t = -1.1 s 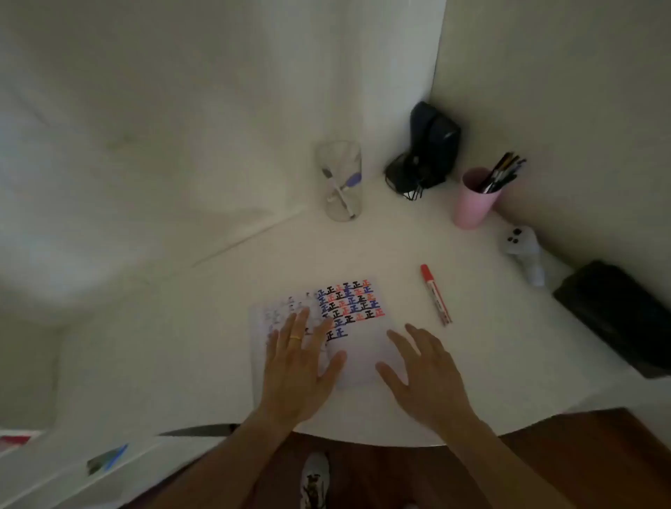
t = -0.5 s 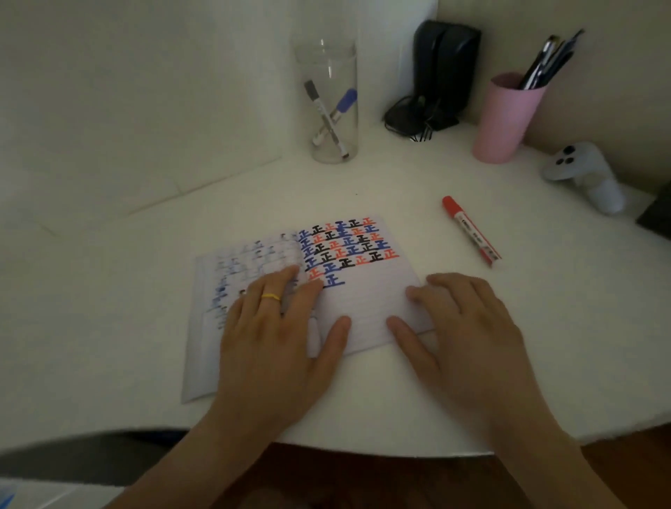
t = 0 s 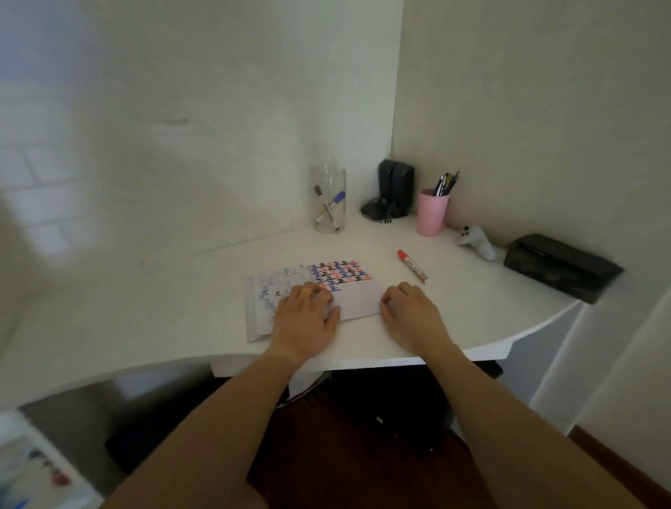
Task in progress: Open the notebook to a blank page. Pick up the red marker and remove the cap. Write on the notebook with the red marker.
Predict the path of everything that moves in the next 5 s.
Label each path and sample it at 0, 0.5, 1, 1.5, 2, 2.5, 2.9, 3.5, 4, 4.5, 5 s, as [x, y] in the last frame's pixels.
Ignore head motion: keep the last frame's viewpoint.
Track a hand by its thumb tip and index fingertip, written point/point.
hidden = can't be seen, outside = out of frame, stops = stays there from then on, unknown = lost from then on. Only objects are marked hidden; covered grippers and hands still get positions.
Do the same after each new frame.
red marker: [413, 267] [413, 267] [403, 258] [340, 239] [346, 236] [348, 239] [350, 241] [371, 237] [371, 266] stops
red marker cap: [403, 256] [403, 256] [400, 254] [323, 238] [331, 259] [336, 255] [342, 256] [323, 264] [327, 276] [328, 280] [328, 282]
left hand: [335, 308]/[326, 304] [329, 288]/[334, 281] [330, 272]/[334, 269] [320, 249]/[313, 224] [332, 254]/[323, 259] [328, 237]/[319, 259] [328, 238]/[323, 264] [325, 258]/[323, 260] [326, 271]/[323, 271] [329, 275]/[324, 275] [329, 276]/[323, 277]
right hand: [384, 302]/[388, 304] [382, 294]/[380, 290] [404, 274]/[395, 267] [349, 237]/[341, 233] [340, 235]/[337, 242] [340, 233]/[340, 248] [343, 232]/[341, 248] [349, 242]/[352, 243] [349, 275]/[348, 274] stops

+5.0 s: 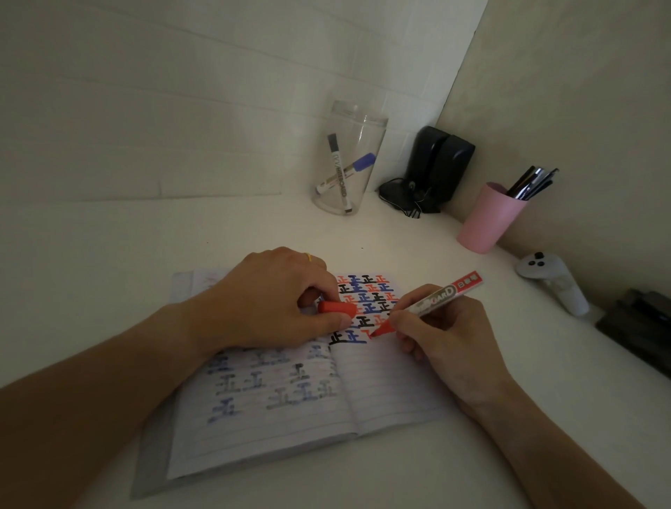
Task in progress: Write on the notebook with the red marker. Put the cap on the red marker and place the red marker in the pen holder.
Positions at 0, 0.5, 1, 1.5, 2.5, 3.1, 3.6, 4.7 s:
red marker: [427, 304] [425, 307] [430, 305] [448, 239] [385, 259] [389, 273] [362, 291] [365, 122]
red marker cap: [337, 309] [336, 309] [337, 309] [337, 295] [337, 252] [341, 267] [378, 244] [383, 91]
left hand: [357, 317]/[338, 307] [356, 317]/[339, 308] [357, 318]/[339, 307] [351, 300]/[346, 292] [334, 256]/[344, 239] [340, 247]/[317, 289] [348, 247]/[365, 236] [284, 221]/[288, 214]
right hand: [392, 316]/[392, 315] [389, 319]/[390, 320] [394, 318]/[398, 319] [419, 236]/[408, 233] [398, 256]/[376, 252] [392, 269]/[376, 262] [361, 289]/[361, 248] [377, 92]/[385, 79]

